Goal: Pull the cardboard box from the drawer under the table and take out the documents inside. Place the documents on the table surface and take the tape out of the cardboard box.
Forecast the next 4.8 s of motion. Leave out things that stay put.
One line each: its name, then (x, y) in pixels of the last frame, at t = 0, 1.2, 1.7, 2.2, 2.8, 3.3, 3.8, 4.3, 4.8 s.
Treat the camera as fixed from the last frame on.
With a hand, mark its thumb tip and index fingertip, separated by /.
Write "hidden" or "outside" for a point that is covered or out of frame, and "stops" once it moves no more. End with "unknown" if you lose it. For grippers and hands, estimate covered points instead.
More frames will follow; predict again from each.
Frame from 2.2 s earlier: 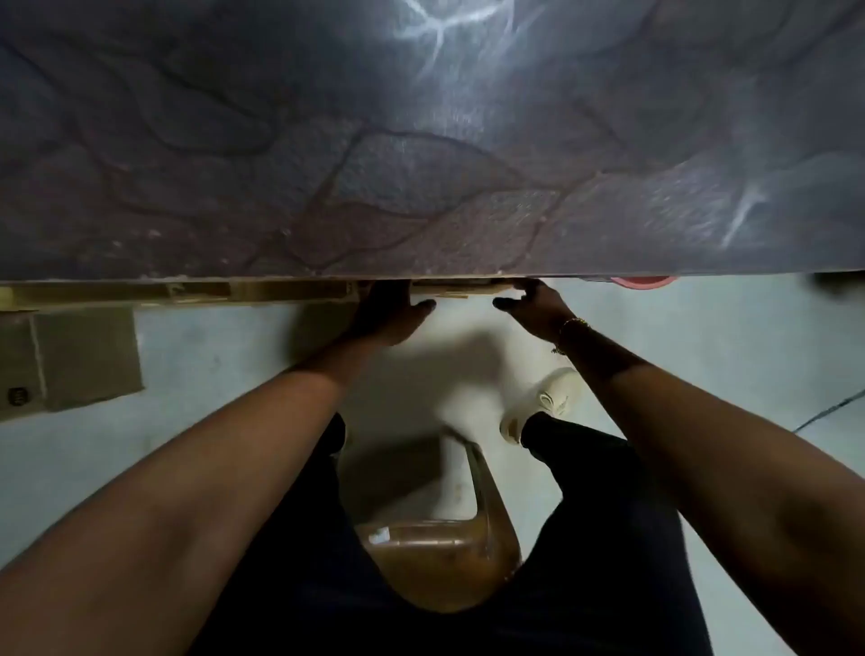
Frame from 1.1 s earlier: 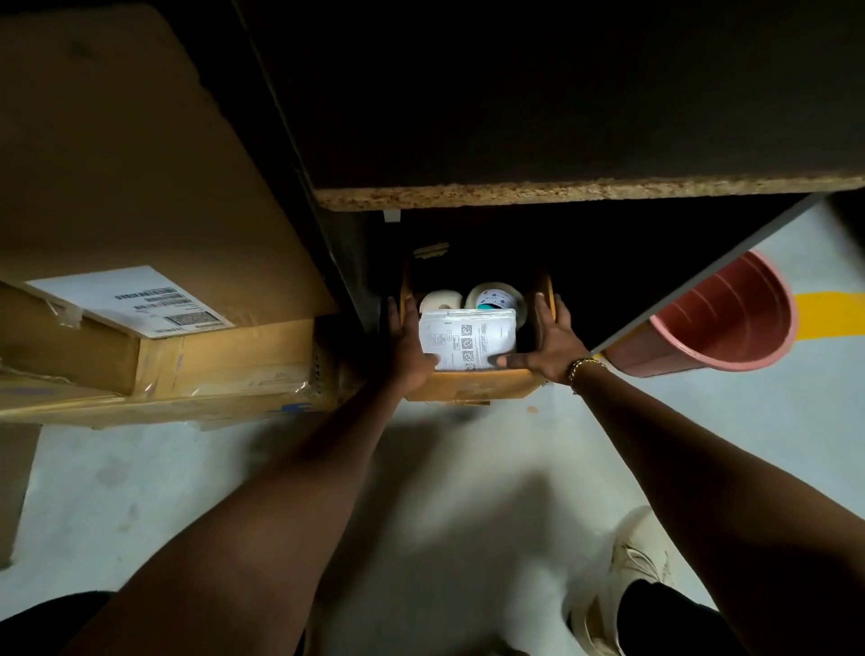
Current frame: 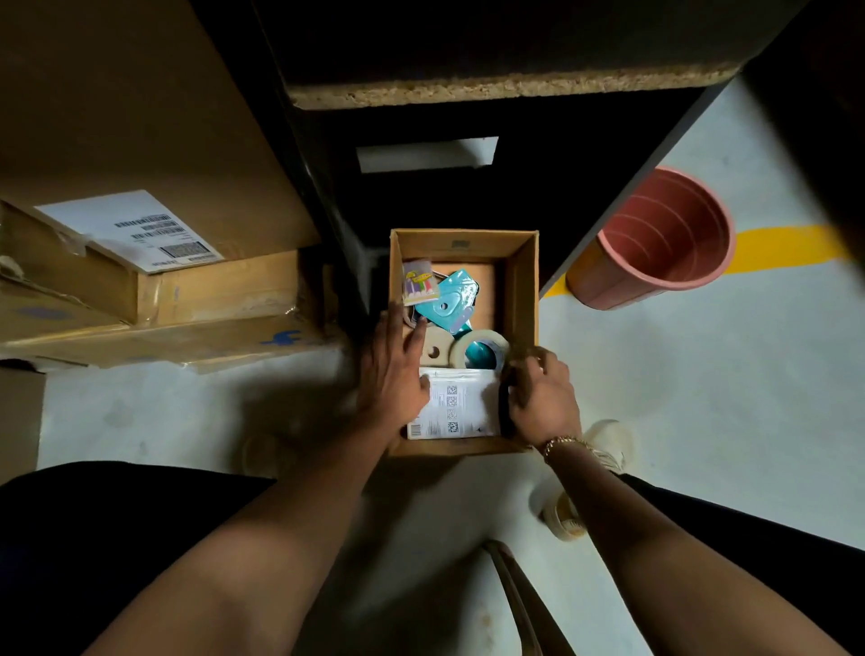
stack of printed documents: (454, 403) (455, 368) (448, 244) hidden outside outside stops
clear tape roll with brown core: hidden hidden (399, 430) (399, 430) (399, 430) (399, 430) (399, 430) (436, 378) (437, 357)
left hand: (429, 377)/(423, 315) (424, 358)/(449, 346) (409, 330)/(448, 263) unknown
right hand: (513, 390)/(516, 367) (475, 373)/(459, 377) (520, 323)/(458, 258) unknown

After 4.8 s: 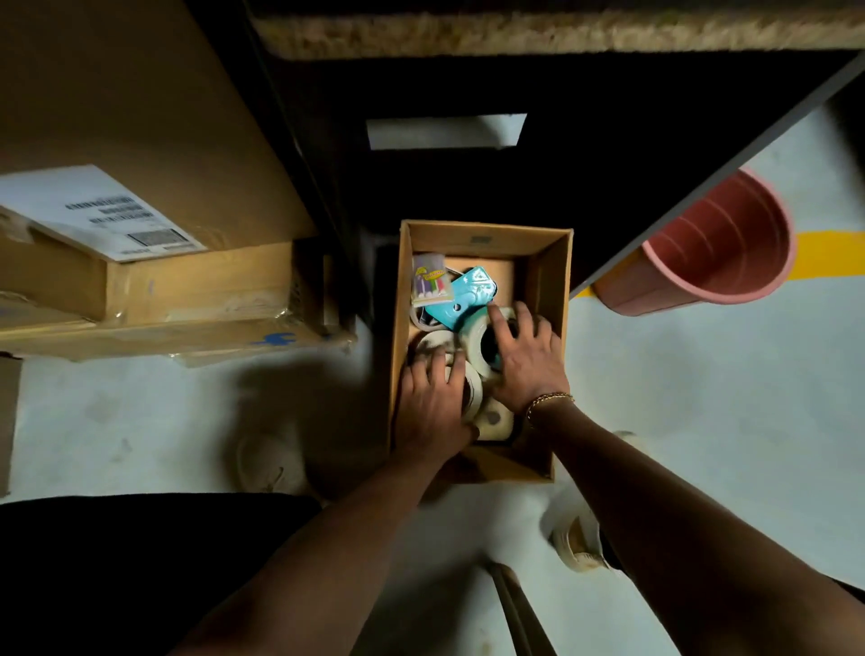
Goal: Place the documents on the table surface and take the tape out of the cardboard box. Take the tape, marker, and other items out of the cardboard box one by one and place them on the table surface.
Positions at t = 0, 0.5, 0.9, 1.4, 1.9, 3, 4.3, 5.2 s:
clear tape roll with white printed core: (492, 342) (577, 242) outside hidden outside hidden hidden hidden
white label roll: (432, 425) (432, 425) (432, 425) (432, 425) (432, 425) (432, 425) (442, 412) (470, 348)
white label roll: (434, 344) (434, 344) (434, 344) (434, 344) (434, 344) (434, 344) (498, 394) (559, 342)
left hand: (486, 426)/(456, 352) (509, 426)/(461, 212) unknown
right hand: (488, 382)/(496, 302) (558, 365)/(710, 138) unknown

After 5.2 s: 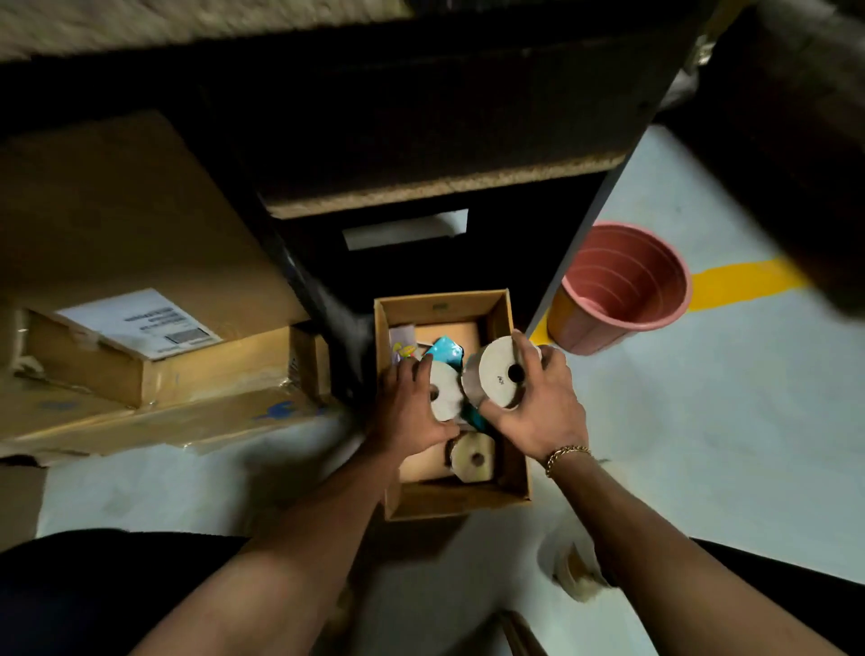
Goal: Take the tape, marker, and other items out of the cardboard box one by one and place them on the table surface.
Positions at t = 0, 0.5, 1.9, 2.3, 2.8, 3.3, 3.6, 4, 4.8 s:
white label roll: (438, 391) (327, 320) outside outside stops
white label roll: (503, 373) (512, 323) outside outside stops
pack of colorful markers: (403, 344) (403, 344) (403, 344) (403, 344) (403, 344) (401, 348) (419, 367) (416, 354) hidden
left hand: (461, 425)/(428, 356) (375, 399)/(289, 215) unknown
right hand: (478, 400)/(518, 332) (468, 409)/(582, 231) outside (469, 296)/(462, 267) (429, 386)/(424, 377) (414, 363)/(402, 355) (438, 391)/(426, 376) (436, 408)/(422, 381) (398, 418)/(365, 407)

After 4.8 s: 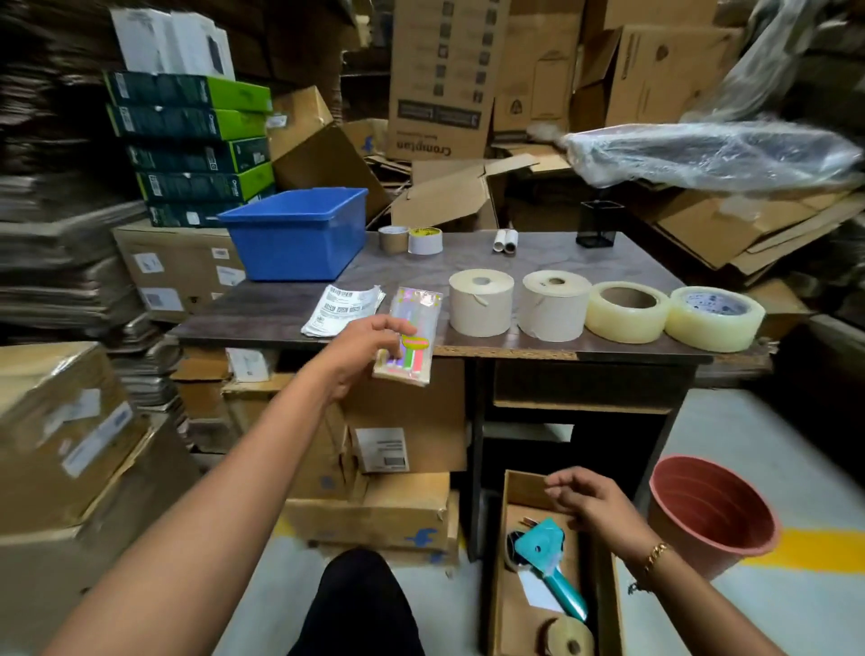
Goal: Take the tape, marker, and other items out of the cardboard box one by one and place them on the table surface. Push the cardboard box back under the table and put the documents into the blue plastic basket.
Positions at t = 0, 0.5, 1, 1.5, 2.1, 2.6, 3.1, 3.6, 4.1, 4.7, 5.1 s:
open cardboard box: (551, 571) (551, 571) (551, 571) (551, 571) (556, 565) (556, 561) (545, 500) (543, 503) (543, 515) stops
pack of colorful markers: (409, 335) (424, 310) stops
left hand: (398, 362)/(417, 340) (416, 315)/(433, 309) (509, 425)/(507, 417) (554, 592)/(531, 546) (535, 641)/(523, 594) (537, 639)/(506, 583) (534, 528)/(502, 486) (530, 503)/(501, 466) (532, 505)/(510, 470) (514, 440)/(507, 407) (418, 340)/(409, 317)
right hand: (558, 495)/(545, 485) (582, 521)/(571, 516) (577, 533)/(575, 514) (563, 631)/(588, 572) (562, 648)/(595, 605) (565, 651)/(606, 604) (563, 535)/(595, 503) (559, 505)/(586, 480) (569, 519)/(592, 498) (550, 449)/(559, 409) (441, 363)/(447, 329)

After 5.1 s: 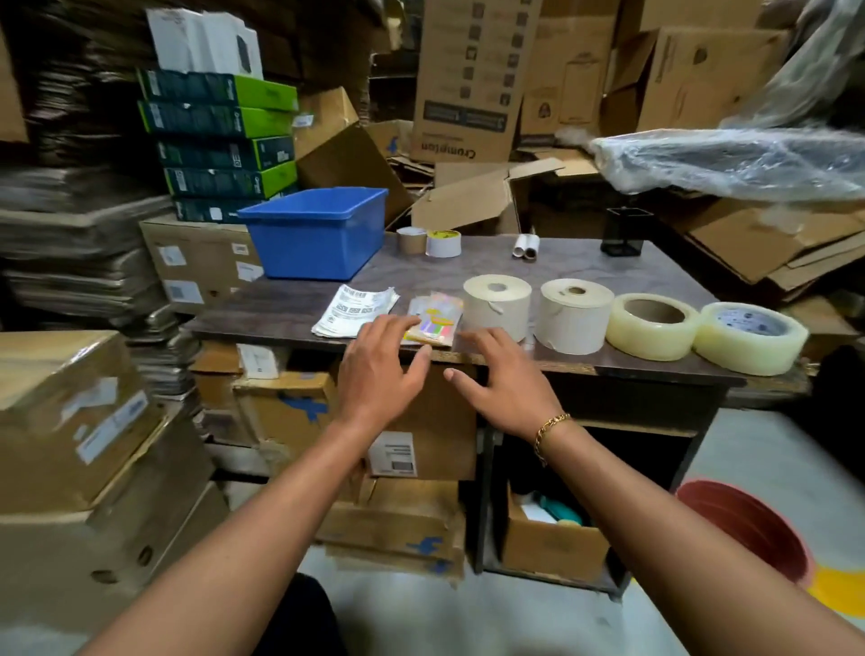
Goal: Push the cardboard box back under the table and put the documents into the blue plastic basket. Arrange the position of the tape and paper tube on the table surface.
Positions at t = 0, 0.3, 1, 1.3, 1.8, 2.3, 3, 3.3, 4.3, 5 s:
stack of printed documents: (354, 311) (354, 311) (360, 304) (347, 286) (335, 210) (342, 173) (330, 237) stops
thin brown tape roll: (411, 241) (411, 241) (411, 241) (411, 241) (411, 241) (411, 241) (411, 241) (411, 241) (415, 233) (579, 246)
thin tape roll with yellow core: (443, 243) (443, 243) (443, 243) (443, 243) (443, 243) (443, 243) (443, 243) (443, 243) (442, 242) (649, 259)
left hand: (426, 347)/(418, 322) (369, 284)/(358, 274) (348, 298)/(336, 293) (310, 288)/(336, 268) (307, 212)/(332, 199) (321, 182)/(342, 163) (313, 233)/(331, 240) (323, 237)/(328, 243) (420, 238)/(417, 219) (595, 247)/(572, 241)
right hand: (448, 372)/(457, 336) (374, 316)/(378, 288) (366, 310)/(376, 309) (361, 299)/(369, 291) (349, 221)/(332, 201) (378, 181)/(371, 178) (422, 220)/(419, 220) (421, 223)/(416, 225) (428, 241)/(446, 224) (622, 243)/(654, 240)

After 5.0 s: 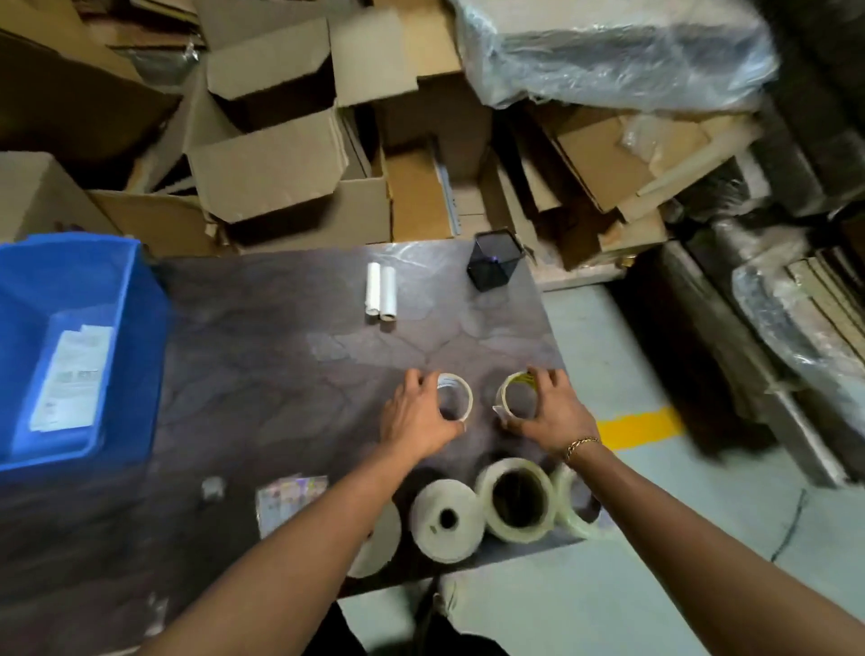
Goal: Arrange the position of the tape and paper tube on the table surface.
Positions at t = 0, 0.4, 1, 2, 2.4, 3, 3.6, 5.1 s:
clear tape roll with brown core: (515, 499) (515, 499) (528, 498) (253, 333) (218, 298) (210, 303) stops
clear tape roll with white printed core: (578, 500) (578, 500) (586, 495) (339, 321) (280, 292) stops
thin brown tape roll: (449, 399) (525, 416) (529, 424) stops
thin tape roll with yellow core: (520, 398) (564, 416) (571, 413) stops
white paper tube: (373, 289) (373, 289) (373, 289) (373, 289) (373, 289) (373, 289) (364, 299) (539, 482)
white paper tube: (389, 293) (389, 293) (389, 293) (389, 293) (389, 293) (389, 293) (394, 306) (567, 484)
left hand: (467, 426)/(440, 377) (544, 442)/(515, 396) (568, 545)/(525, 455) (273, 350)/(221, 292) (235, 315)/(194, 262) (313, 288)/(306, 254) (372, 319)/(378, 316) (558, 531)/(557, 496)
right hand: (495, 419)/(526, 373) (549, 442)/(573, 392) (571, 547)/(590, 454) (314, 352)/(329, 278) (258, 316)/(267, 252) (337, 308)/(354, 274) (385, 334)/(381, 317) (579, 534)/(567, 481)

